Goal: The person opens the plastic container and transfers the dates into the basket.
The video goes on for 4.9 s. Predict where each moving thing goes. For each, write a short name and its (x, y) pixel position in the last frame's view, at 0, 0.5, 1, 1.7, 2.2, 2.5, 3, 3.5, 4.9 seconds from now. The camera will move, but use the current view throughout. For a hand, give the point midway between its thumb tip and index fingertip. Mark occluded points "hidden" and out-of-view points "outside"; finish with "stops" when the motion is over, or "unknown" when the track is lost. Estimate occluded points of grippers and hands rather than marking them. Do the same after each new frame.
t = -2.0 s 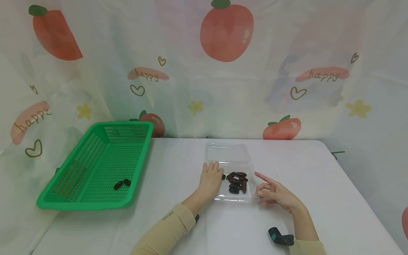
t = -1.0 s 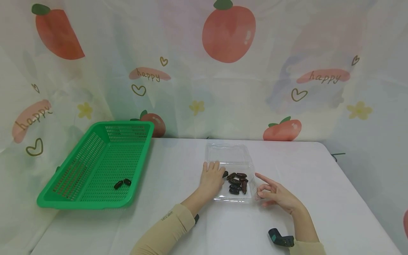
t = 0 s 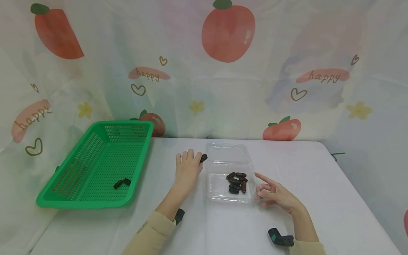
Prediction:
dark brown date: (203, 158) (176, 156) (147, 159) (117, 165) (110, 169) (110, 171) (111, 175) (115, 190) (115, 190)
left hand: (208, 160) (182, 159) (155, 161) (124, 167) (117, 169) (117, 172) (117, 175) (117, 175) (194, 163)

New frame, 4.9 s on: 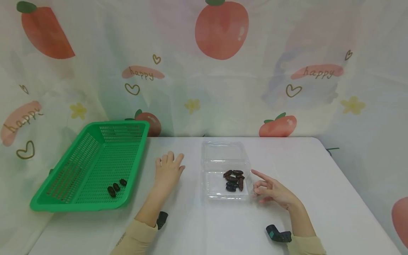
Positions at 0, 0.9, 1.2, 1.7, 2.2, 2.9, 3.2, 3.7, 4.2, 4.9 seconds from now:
dark brown date: (231, 189) (231, 189) (231, 189) (231, 189) (232, 188) (231, 189) (231, 189) (229, 178) (216, 166) (179, 156)
left hand: (191, 162) (232, 177) (237, 182) (238, 185) (238, 187) (238, 189) (238, 188) (236, 176) (221, 166) (184, 157)

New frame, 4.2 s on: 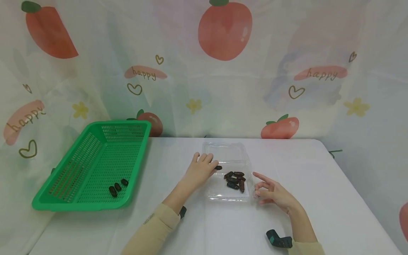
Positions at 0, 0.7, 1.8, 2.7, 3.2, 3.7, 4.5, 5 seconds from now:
dark brown date: (218, 167) (180, 156) (127, 166) (101, 171) (95, 177) (95, 186) (89, 190) (89, 190)
left hand: (223, 167) (186, 158) (134, 168) (108, 171) (101, 176) (102, 178) (129, 161) (163, 160)

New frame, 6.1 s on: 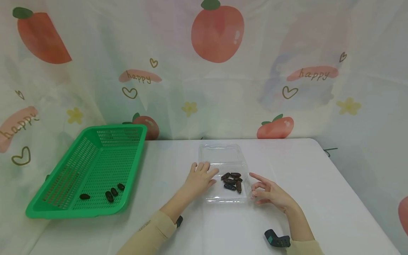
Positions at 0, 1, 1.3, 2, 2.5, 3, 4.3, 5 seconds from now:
dark brown date: (229, 187) (229, 187) (229, 187) (229, 188) (231, 184) (228, 179) (171, 161) (128, 161)
left hand: (224, 176) (238, 186) (237, 188) (235, 187) (237, 183) (231, 175) (175, 162) (132, 165)

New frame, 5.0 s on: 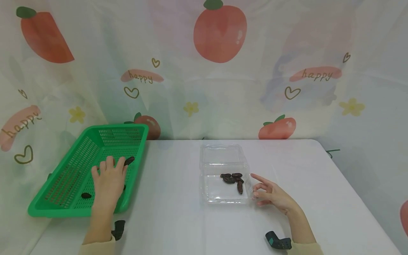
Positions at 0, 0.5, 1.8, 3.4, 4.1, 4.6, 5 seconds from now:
dark brown date: (129, 161) (110, 168) (108, 186) (114, 184) stops
left hand: (134, 165) (115, 169) (113, 182) (189, 161) (221, 169) (233, 177) (234, 178)

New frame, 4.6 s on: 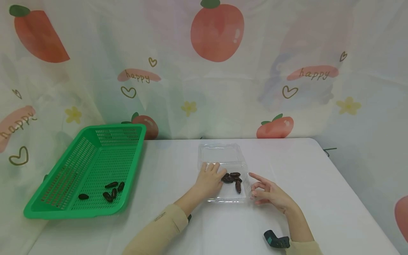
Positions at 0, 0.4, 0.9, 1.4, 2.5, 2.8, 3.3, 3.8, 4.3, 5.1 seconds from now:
dark brown date: (228, 180) (228, 180) (228, 180) (228, 182) (222, 168) (208, 163) (180, 161) (146, 162) (114, 165) (100, 174)
left hand: (231, 176) (232, 177) (233, 179) (235, 182) (227, 170) (213, 165) (185, 164) (151, 164) (120, 170) (107, 177)

